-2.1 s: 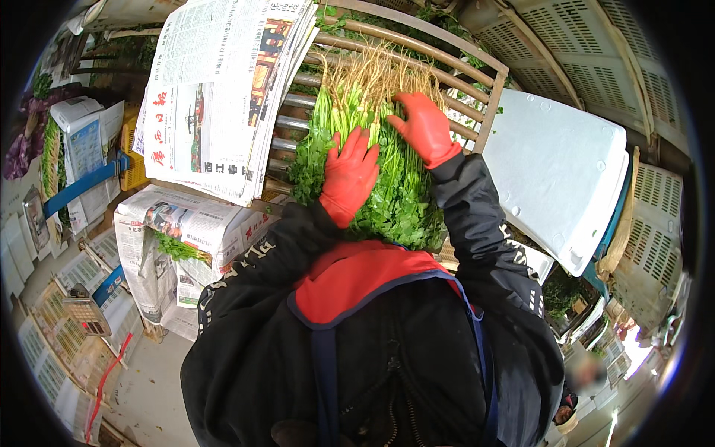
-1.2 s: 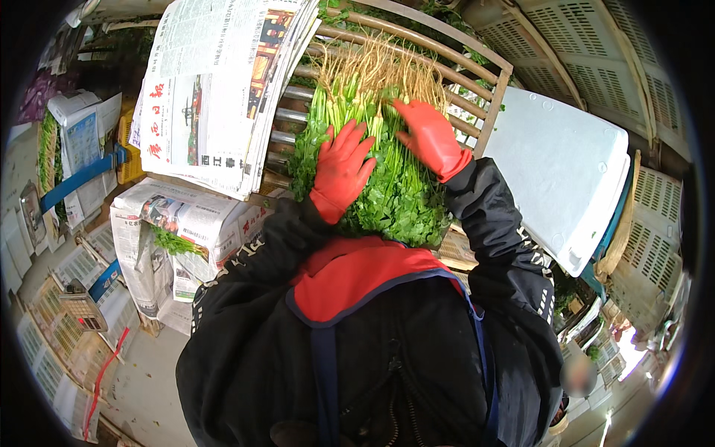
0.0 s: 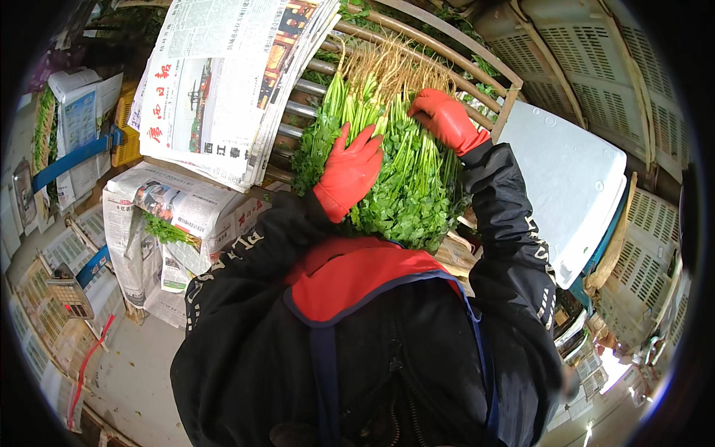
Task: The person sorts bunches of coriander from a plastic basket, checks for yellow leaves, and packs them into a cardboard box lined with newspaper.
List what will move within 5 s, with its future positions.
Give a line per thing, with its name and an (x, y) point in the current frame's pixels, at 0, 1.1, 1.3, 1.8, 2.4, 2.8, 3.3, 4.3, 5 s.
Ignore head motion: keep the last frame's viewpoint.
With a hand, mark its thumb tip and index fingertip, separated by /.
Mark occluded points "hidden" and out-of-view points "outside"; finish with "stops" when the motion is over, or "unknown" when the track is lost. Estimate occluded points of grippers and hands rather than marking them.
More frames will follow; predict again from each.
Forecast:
bunch of coriander with roots: (388, 152) (388, 152) (388, 152) (388, 152) (379, 143) (368, 136) (379, 135) (381, 141) (381, 141)
left hand: (375, 166)/(379, 153) (372, 169)/(375, 157) (367, 168)/(369, 155) (363, 163)/(366, 149) (368, 166)/(376, 146) (390, 178)/(400, 165) (377, 161)/(384, 148) (405, 138)/(412, 131) (365, 154)/(380, 144)
right hand: (418, 117)/(414, 112) (400, 128)/(406, 121) (406, 122)/(408, 118) (394, 148)/(393, 144) (379, 95)/(388, 96) (378, 94)/(384, 96) (381, 95)/(397, 91) (443, 206)/(441, 209) (371, 108)/(376, 98)

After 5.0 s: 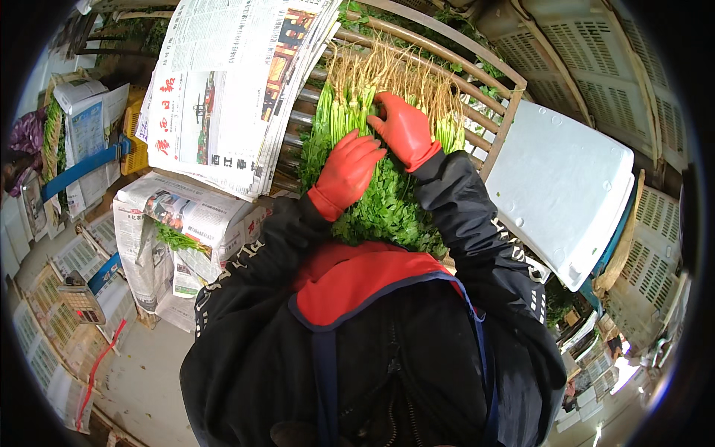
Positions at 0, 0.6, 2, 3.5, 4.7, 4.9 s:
bunch of coriander with roots: (387, 154) (387, 154) (387, 154) (368, 151) stops
left hand: (370, 162)/(384, 152) (365, 161)/(381, 150) (352, 151)/(360, 138) (339, 113)/(331, 99) (339, 118)/(334, 104) (339, 118)/(336, 103)
right hand: (375, 116)/(379, 106) (397, 106)/(406, 79) (359, 107)/(363, 102) (368, 116)/(373, 95) (370, 108)/(371, 95) (355, 108)/(364, 101)

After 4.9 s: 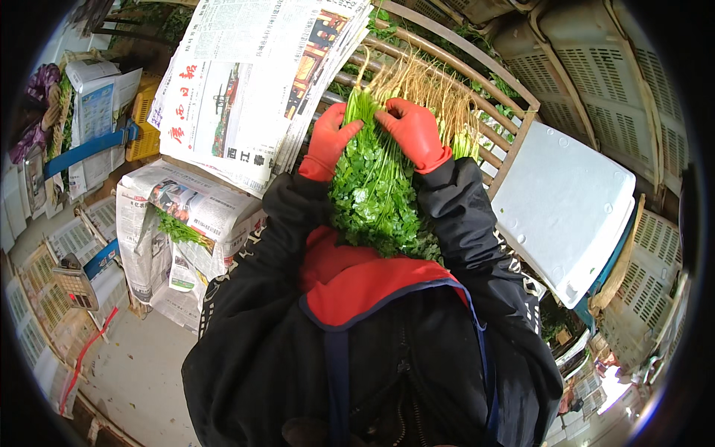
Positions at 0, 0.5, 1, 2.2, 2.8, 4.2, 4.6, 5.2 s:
bunch of coriander with roots: (385, 159) (394, 158) (385, 157) (412, 160) (410, 157) (402, 153) (402, 146) (400, 147)
left hand: (361, 123)/(358, 109) (355, 123)/(357, 111) (357, 123)/(356, 111) (354, 121)/(333, 89) (360, 121)/(353, 84) (448, 166)/(434, 163) (454, 162)/(448, 157) (433, 145)/(423, 120)
right hand: (377, 115)/(386, 109) (497, 68)/(476, 51) (378, 109)/(382, 100) (497, 127)/(500, 115) (467, 172)/(478, 163) (474, 137)/(471, 132) (453, 125)/(463, 122) (450, 124)/(461, 109)

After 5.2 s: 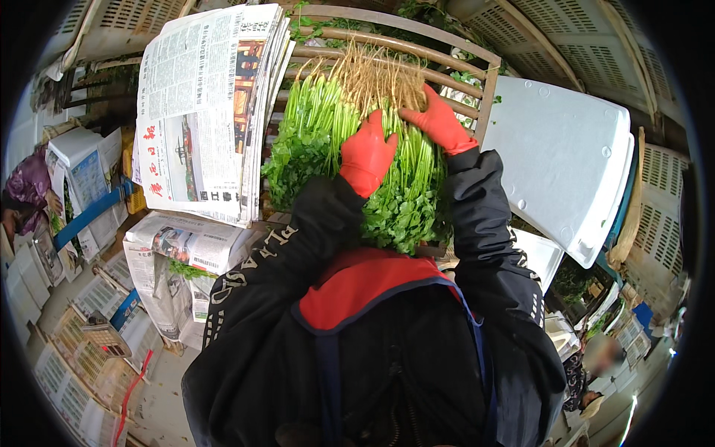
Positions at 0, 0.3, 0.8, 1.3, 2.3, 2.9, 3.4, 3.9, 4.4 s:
bunch of coriander with roots: (360, 145) (368, 147) (375, 148) (380, 152) (383, 154) (407, 169) (372, 150) (383, 154) (375, 149)
left hand: (393, 134)/(377, 111) (419, 150)/(406, 138) (416, 141)/(408, 144) (409, 138)/(402, 140) (430, 134)/(442, 125) (479, 98)/(481, 93) (424, 151)/(422, 138) (436, 151)/(436, 142) (426, 153)/(426, 143)
right hand: (404, 107)/(415, 88) (427, 114)/(421, 103) (441, 120)/(430, 108) (460, 121)/(452, 110) (461, 131)/(454, 127) (478, 147)/(470, 141) (423, 119)/(430, 114) (461, 135)/(454, 128) (428, 121)/(433, 118)

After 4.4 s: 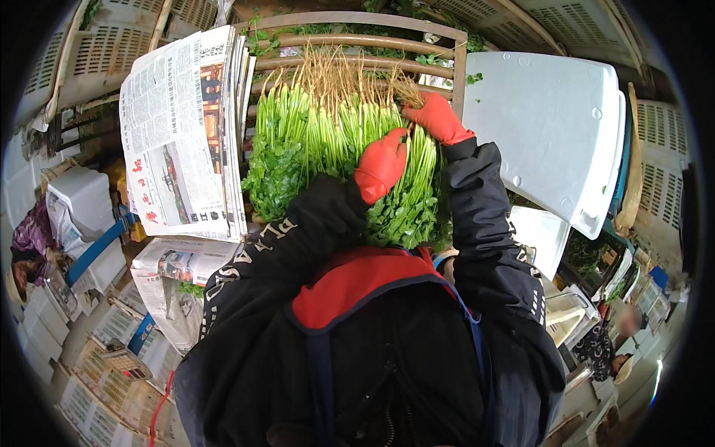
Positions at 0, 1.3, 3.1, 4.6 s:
left hand: (403, 144)/(402, 133) (401, 144)/(402, 118) (369, 112)/(357, 107) (311, 110)/(300, 102)
right hand: (401, 110)/(408, 106) (488, 128)/(491, 123) (386, 100)/(389, 98) (374, 97)/(375, 95)

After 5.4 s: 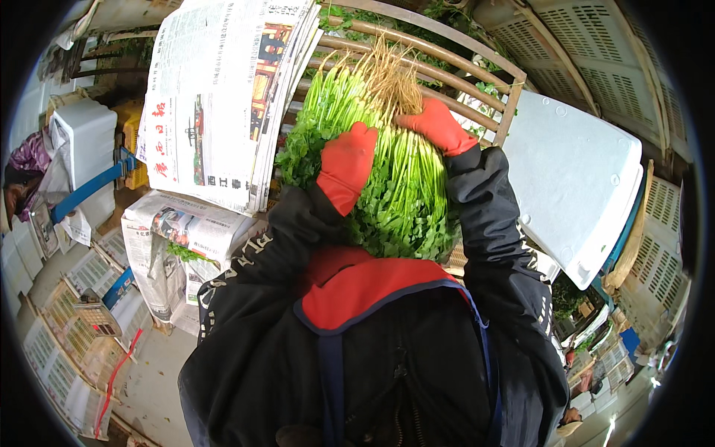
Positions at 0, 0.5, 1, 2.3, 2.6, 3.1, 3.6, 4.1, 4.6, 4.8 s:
bunch of coriander with roots: (385, 159) (386, 152) (385, 147) (382, 143) (383, 142) (380, 148) (380, 145) (381, 154) stops
left hand: (371, 143)/(373, 133) (376, 139)/(376, 130) (375, 117)/(353, 95) (345, 95)/(317, 74) (354, 94)/(328, 82) (344, 94)/(338, 81) (343, 87)/(337, 74) (373, 87)/(391, 75) (360, 105)/(364, 93) (362, 102)/(370, 93)
right hand: (396, 118)/(401, 112) (401, 99)/(408, 97) (387, 86)/(384, 75) (396, 74)/(396, 71) (384, 64)/(382, 59) (381, 78)/(379, 72) (392, 81)/(386, 74) (374, 90)/(366, 72) (383, 90)/(371, 75) (379, 102)/(360, 74)

